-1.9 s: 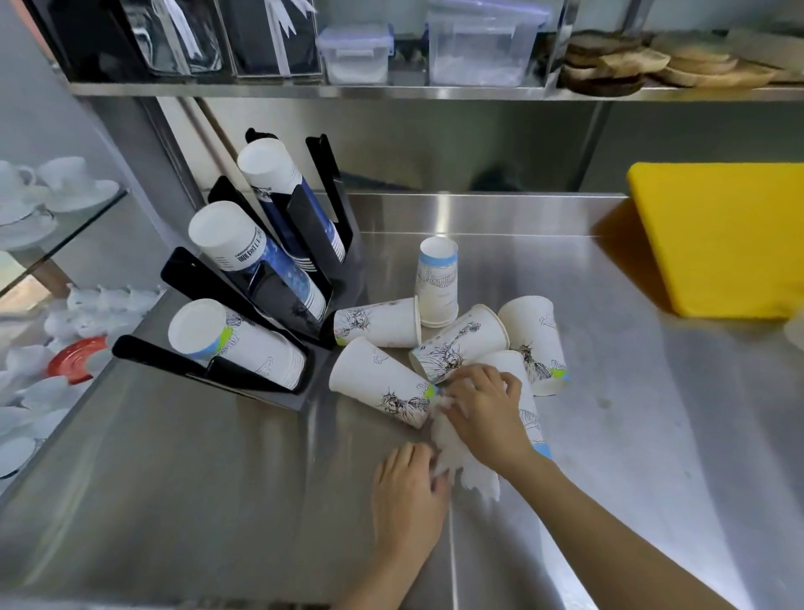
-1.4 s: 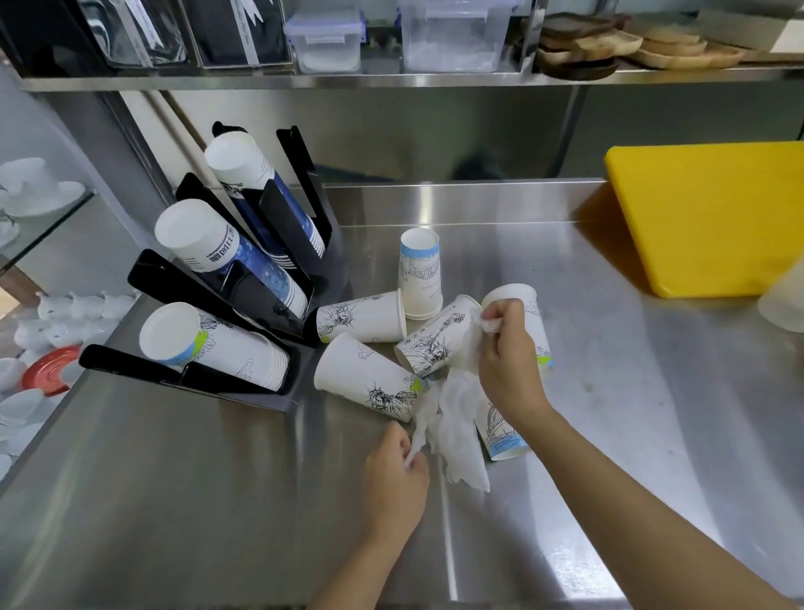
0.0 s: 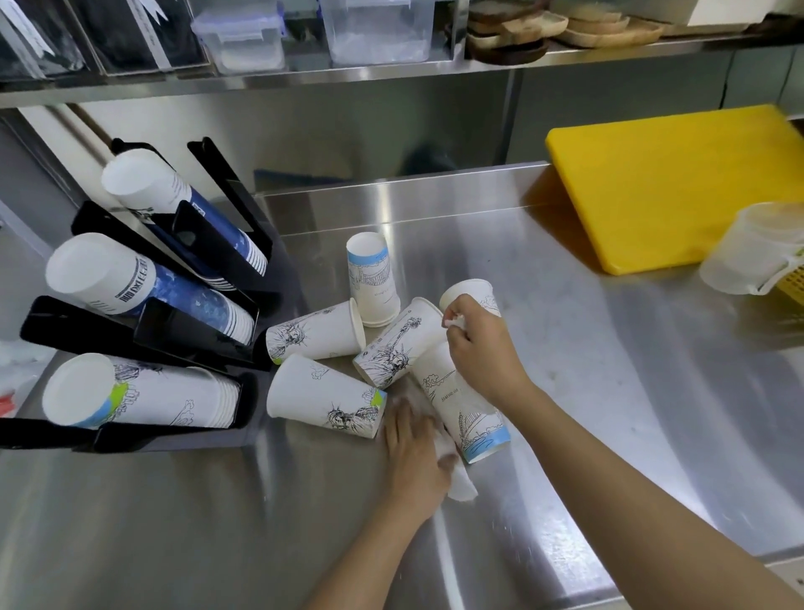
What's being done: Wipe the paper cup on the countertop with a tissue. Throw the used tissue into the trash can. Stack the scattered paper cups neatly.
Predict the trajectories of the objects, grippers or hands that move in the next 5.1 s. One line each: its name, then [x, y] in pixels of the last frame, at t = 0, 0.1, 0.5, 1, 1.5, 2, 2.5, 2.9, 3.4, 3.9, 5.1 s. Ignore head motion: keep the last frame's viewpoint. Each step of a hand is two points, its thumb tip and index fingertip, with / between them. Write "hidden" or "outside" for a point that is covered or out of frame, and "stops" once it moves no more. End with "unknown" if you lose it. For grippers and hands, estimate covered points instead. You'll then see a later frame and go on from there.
crumpled white tissue: [455, 472] [451, 470] [407, 424] outside outside outside outside outside hidden hidden hidden
crumpled white tissue: [454, 323] [450, 327] [408, 351] [239, 507] outside outside outside outside hidden hidden hidden
white paper cup with green and blue band: [325, 397] [325, 397] [325, 397] [325, 397] [325, 397] [325, 397] [325, 397] [325, 397] [325, 397] [325, 397] [288, 397]
left hand: [453, 447]/[430, 410] [444, 445]/[427, 424] [405, 432]/[399, 407] [203, 574]/[191, 596] outside outside outside outside outside [255, 467]/[213, 413] [256, 370]/[256, 362]
right hand: [459, 324]/[444, 320] [451, 329]/[438, 321] [415, 353]/[393, 330] [222, 518]/[198, 502] outside outside outside outside outside [266, 463]/[260, 364] [270, 422]/[280, 339]

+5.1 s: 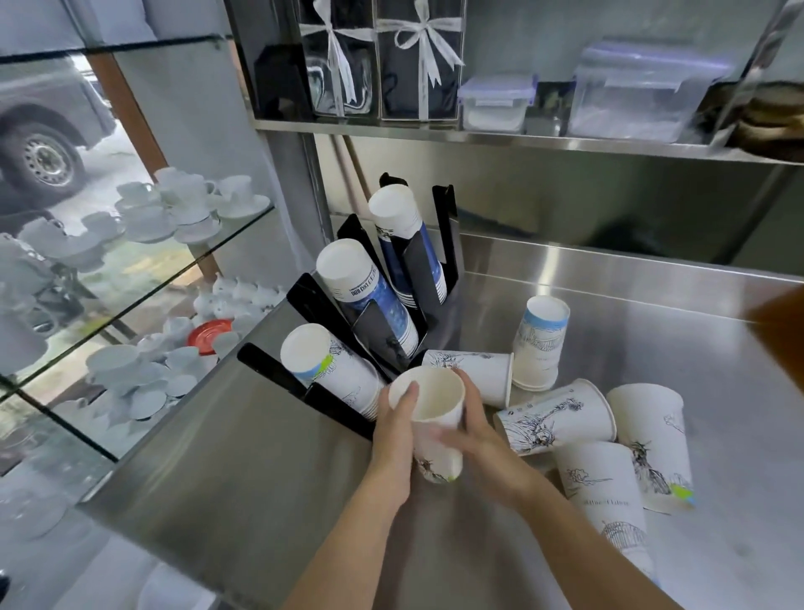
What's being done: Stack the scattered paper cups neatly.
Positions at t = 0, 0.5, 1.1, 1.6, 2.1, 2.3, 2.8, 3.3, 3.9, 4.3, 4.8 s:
white paper cup with blue band: [608, 506] [608, 506] [610, 508] [625, 473] [466, 342] [438, 368] [434, 400] [420, 402] stops
white paper cup with green and blue band: [655, 443] [655, 443] [655, 443] [655, 443] [655, 443] [655, 443] [655, 443] [655, 443] [665, 433] [680, 400] [538, 320]
left hand: [415, 385]/[416, 378] [421, 378]/[404, 359] [608, 469]/[584, 447] [598, 401]/[617, 407] [422, 289]/[465, 295] [404, 324]/[426, 312] [404, 368]/[411, 359] [620, 390]/[599, 375] [668, 411]/[639, 413] [641, 355]/[667, 369] [508, 276]/[497, 234]
right hand: [417, 439]/[444, 367] [450, 395]/[465, 364] [604, 473]/[629, 454] [607, 468]/[631, 419] [497, 317]/[497, 282] [451, 348]/[466, 312] [438, 388]/[460, 363] [626, 373]/[668, 357] [650, 435]/[678, 423] [657, 431]/[714, 350] [561, 285]/[576, 239]

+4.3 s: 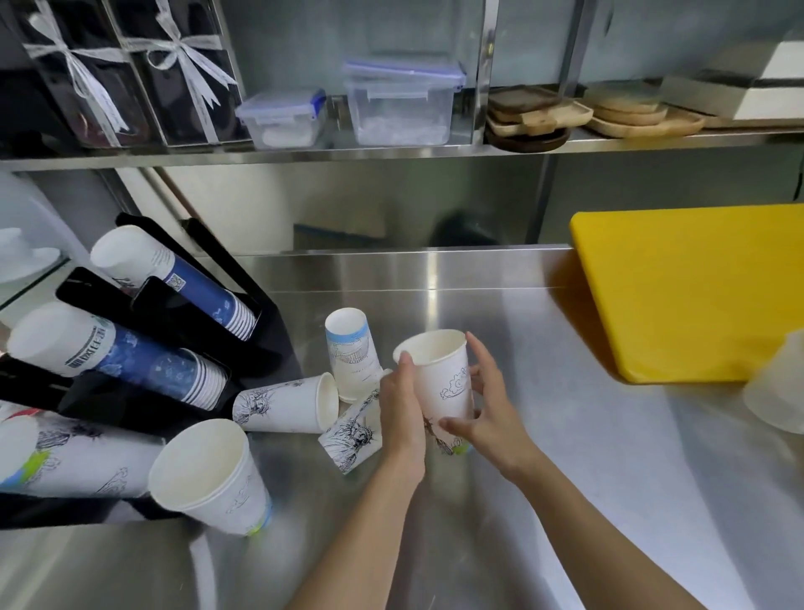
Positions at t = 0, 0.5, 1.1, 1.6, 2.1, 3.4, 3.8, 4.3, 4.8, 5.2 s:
white paper cup with green and blue band: [442, 387] [223, 364] [195, 446] hidden hidden hidden hidden hidden hidden hidden
white paper cup with black drawing: [353, 433] [353, 433] [353, 433] [353, 433] [385, 406] [178, 403] [228, 438] [240, 440] stops
white paper cup with black drawing: [286, 405] [286, 405] [286, 405] [286, 405] [286, 405] [286, 405] [286, 405] [286, 405] [296, 401] [283, 366]
left hand: [407, 354]/[430, 361] [186, 322]/[157, 280] [178, 448]/[162, 417] [236, 406]/[234, 374] [379, 407]/[370, 400] [104, 356]/[124, 313] [183, 437]/[194, 402] [229, 377]/[215, 346] [299, 392]/[295, 364] [302, 363]/[294, 344]
right hand: [436, 420]/[464, 334] [256, 317]/[267, 267] [201, 450]/[217, 410] [290, 388]/[319, 353] [377, 404]/[413, 379] [173, 358]/[191, 310] [219, 428]/[243, 387] [294, 379]/[322, 359] [309, 400]/[305, 400] [300, 347]/[296, 359]

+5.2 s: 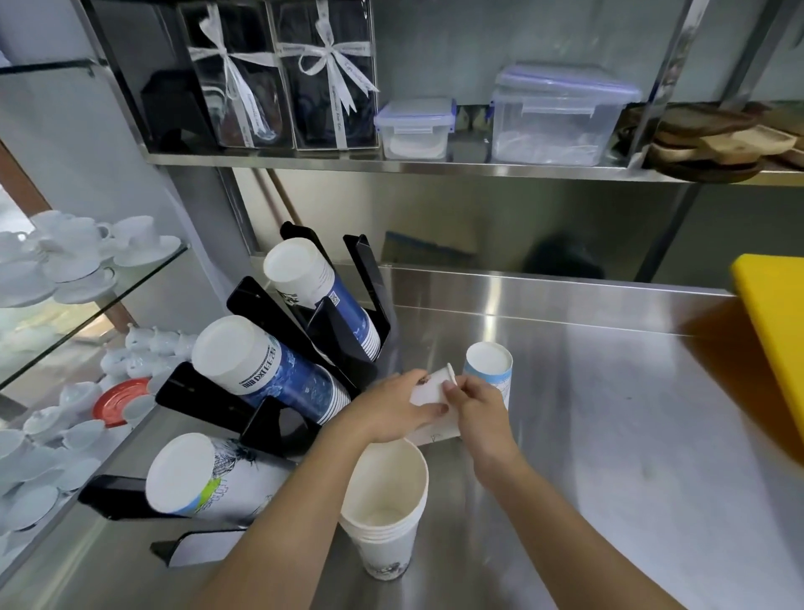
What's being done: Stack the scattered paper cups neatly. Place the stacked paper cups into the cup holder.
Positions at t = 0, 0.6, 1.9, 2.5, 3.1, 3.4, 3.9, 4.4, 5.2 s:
white paper cup with green and blue band: [384, 547] [384, 547] [389, 539] [417, 483] [491, 313] [514, 280] [489, 357] [478, 385] [433, 269]
white paper cup with black drawing: [431, 405] [411, 332] [384, 480] hidden hidden hidden hidden hidden hidden
white paper cup with blue band: [487, 374] [487, 374] [487, 374] [487, 374] [487, 374] [487, 374] [487, 374] [482, 421] hidden
left hand: [449, 403]/[430, 376] [437, 331]/[420, 287] [364, 447]/[381, 451] [393, 404]/[421, 391] [510, 382]/[484, 303] [530, 323]/[501, 274] [508, 369]/[479, 341] [454, 373]/[471, 387] [383, 267]/[420, 268]
right hand: [445, 384]/[440, 397] [434, 312]/[417, 319] [353, 539]/[363, 509] [422, 467]/[444, 384] [537, 326]/[500, 404] [547, 307]/[515, 353] [519, 362]/[512, 402] [507, 381]/[482, 397] [492, 282]/[458, 300]

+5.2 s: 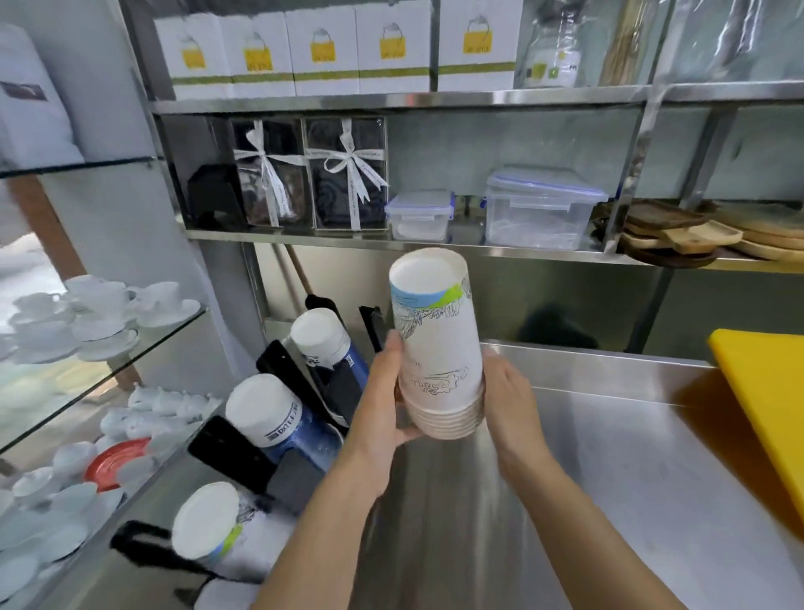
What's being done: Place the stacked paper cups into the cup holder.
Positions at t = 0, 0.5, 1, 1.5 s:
white paper cup with green and blue band: [436, 337] [165, 369] [160, 495] [187, 528]
left hand: [397, 335]/[426, 336] [73, 362]/[169, 350] [92, 436]/[166, 435] [181, 475]/[192, 471]
right hand: [486, 349]/[458, 364] [272, 382]/[255, 416] [205, 451]/[204, 482] [178, 491]/[190, 495]

